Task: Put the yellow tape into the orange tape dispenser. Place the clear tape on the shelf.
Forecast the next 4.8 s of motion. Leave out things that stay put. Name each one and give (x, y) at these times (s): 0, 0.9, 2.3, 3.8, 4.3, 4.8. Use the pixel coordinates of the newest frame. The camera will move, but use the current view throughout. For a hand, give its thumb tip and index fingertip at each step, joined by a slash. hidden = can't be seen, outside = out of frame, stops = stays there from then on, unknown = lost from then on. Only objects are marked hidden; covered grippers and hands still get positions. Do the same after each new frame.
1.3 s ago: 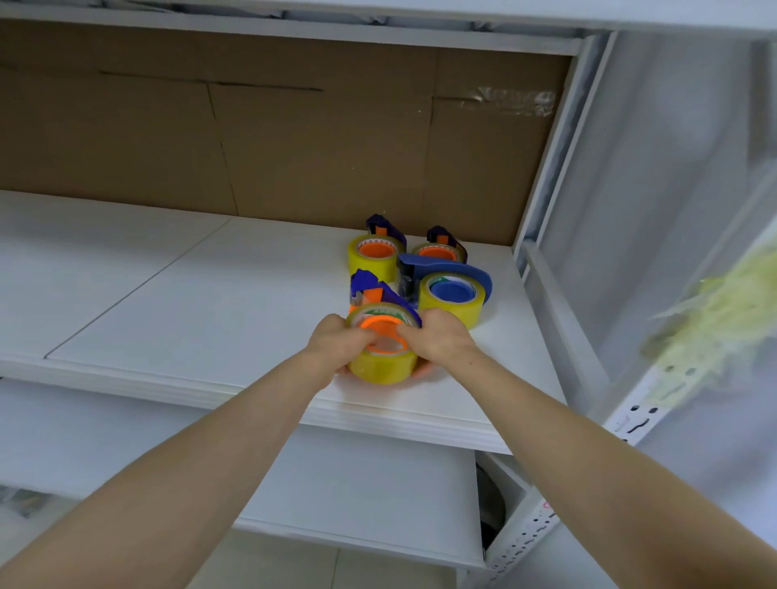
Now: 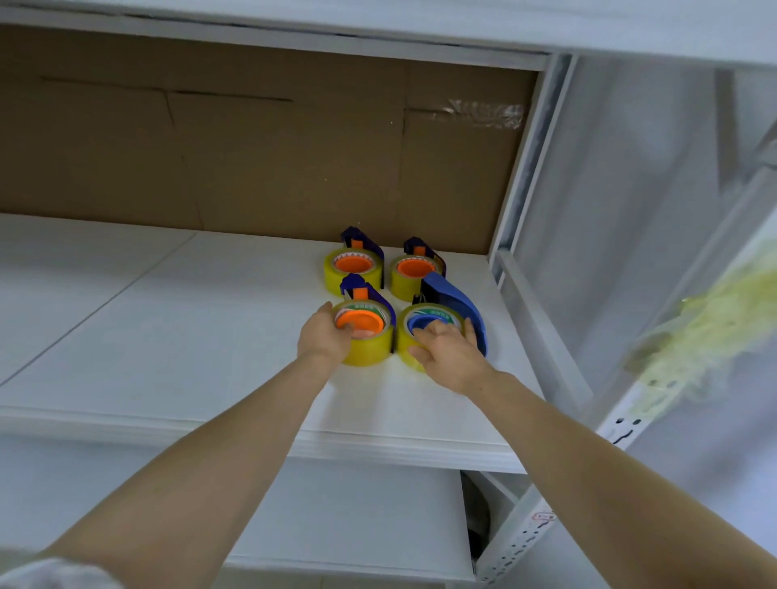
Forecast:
blue dispenser with yellow tape: (436, 328) (433, 331) hidden hidden (405, 324) (405, 324)
brown tape roll: hidden hidden outside outside outside (166, 254)
clear tape roll with printed core: hidden hidden outside outside outside (181, 308)
pale yellow tape roll: hidden hidden outside outside outside (198, 274)
whitish tape roll with green core: hidden hidden outside outside outside (214, 329)
left hand: (349, 319)/(325, 301) (362, 321)/(340, 316) outside outside (37, 267)/(55, 259) (214, 290)/(226, 282)
right hand: (414, 344)/(414, 330) (433, 327)/(467, 279) outside outside (102, 301)/(114, 299) (284, 318)/(294, 307)

